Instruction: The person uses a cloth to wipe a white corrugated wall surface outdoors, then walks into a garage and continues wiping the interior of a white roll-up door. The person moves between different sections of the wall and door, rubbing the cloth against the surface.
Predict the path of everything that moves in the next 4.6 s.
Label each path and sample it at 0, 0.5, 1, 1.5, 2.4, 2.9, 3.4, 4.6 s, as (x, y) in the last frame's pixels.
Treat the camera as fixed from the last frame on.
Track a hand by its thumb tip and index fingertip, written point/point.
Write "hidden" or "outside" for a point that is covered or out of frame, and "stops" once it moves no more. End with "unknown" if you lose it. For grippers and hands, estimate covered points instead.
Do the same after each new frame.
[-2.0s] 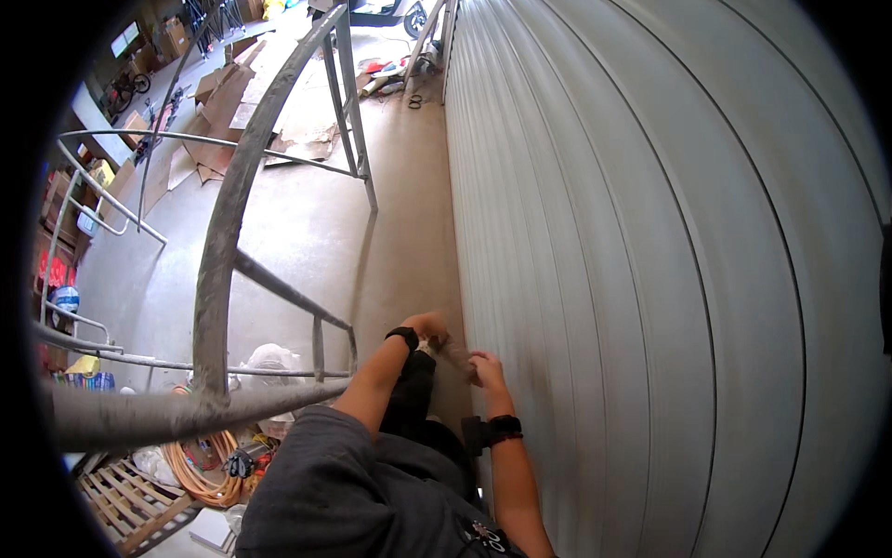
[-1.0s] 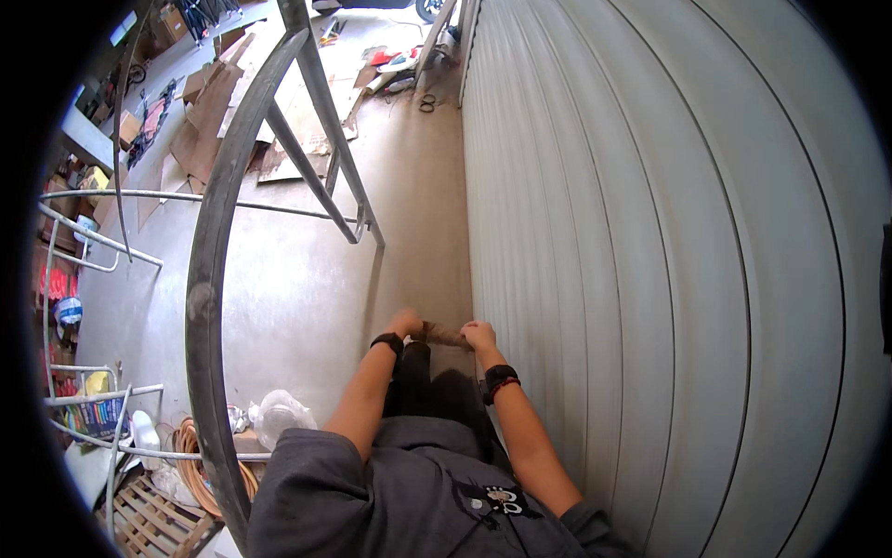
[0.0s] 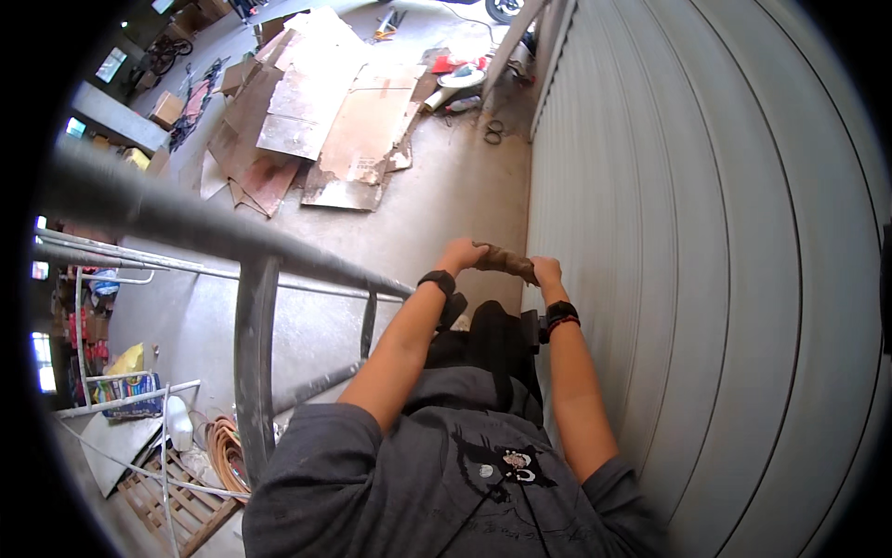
brown folded cloth: (505, 262) (490, 178) (428, 181) (323, 179) (195, 199) (169, 187) (151, 197) (111, 267)
left hand: (489, 249)/(478, 254) (472, 168)/(462, 179) (404, 176)/(398, 191) (300, 184)/(301, 198) (189, 211)/(197, 218) (164, 194)/(167, 197) (142, 204)/(147, 208) (114, 274)/(117, 276)
right hand: (531, 259)/(533, 266) (507, 168)/(509, 173) (448, 166)/(444, 167) (335, 165)/(334, 167) (201, 175)/(201, 179) (175, 168)/(176, 170) (156, 186)/(158, 188) (107, 259)/(107, 262)

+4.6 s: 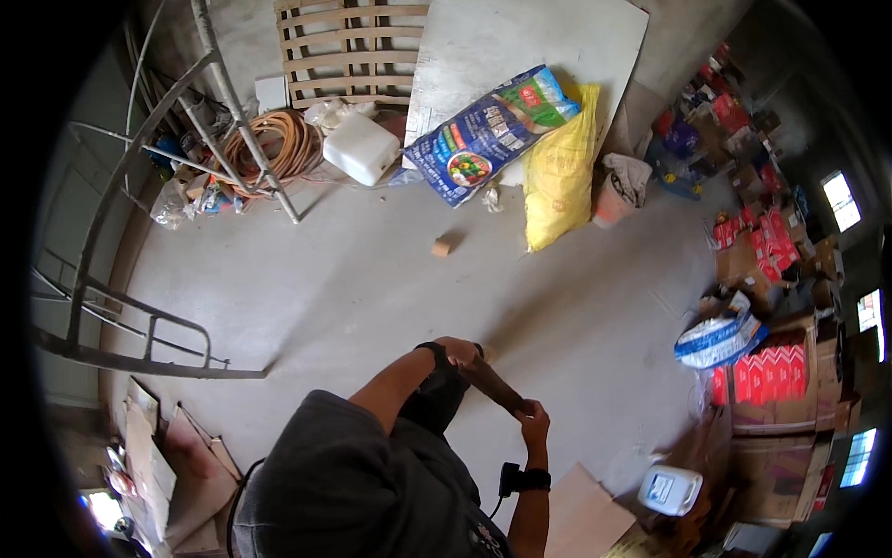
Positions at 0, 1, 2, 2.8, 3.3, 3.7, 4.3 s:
brown folded cloth: (495, 388) (683, 294) (724, 238) (739, 192) (745, 188) (738, 176) (713, 132)
left hand: (473, 369)/(467, 365) (673, 283)/(668, 283) (719, 234)/(715, 234) (736, 189)/(734, 190) (745, 185)/(742, 185) (736, 168)/(735, 168) (711, 130)/(709, 130)
right hand: (516, 410)/(522, 402) (696, 309)/(695, 305) (734, 246)/(733, 243) (744, 195)/(743, 195) (744, 190)/(741, 191) (736, 179)/(735, 181) (715, 134)/(713, 135)

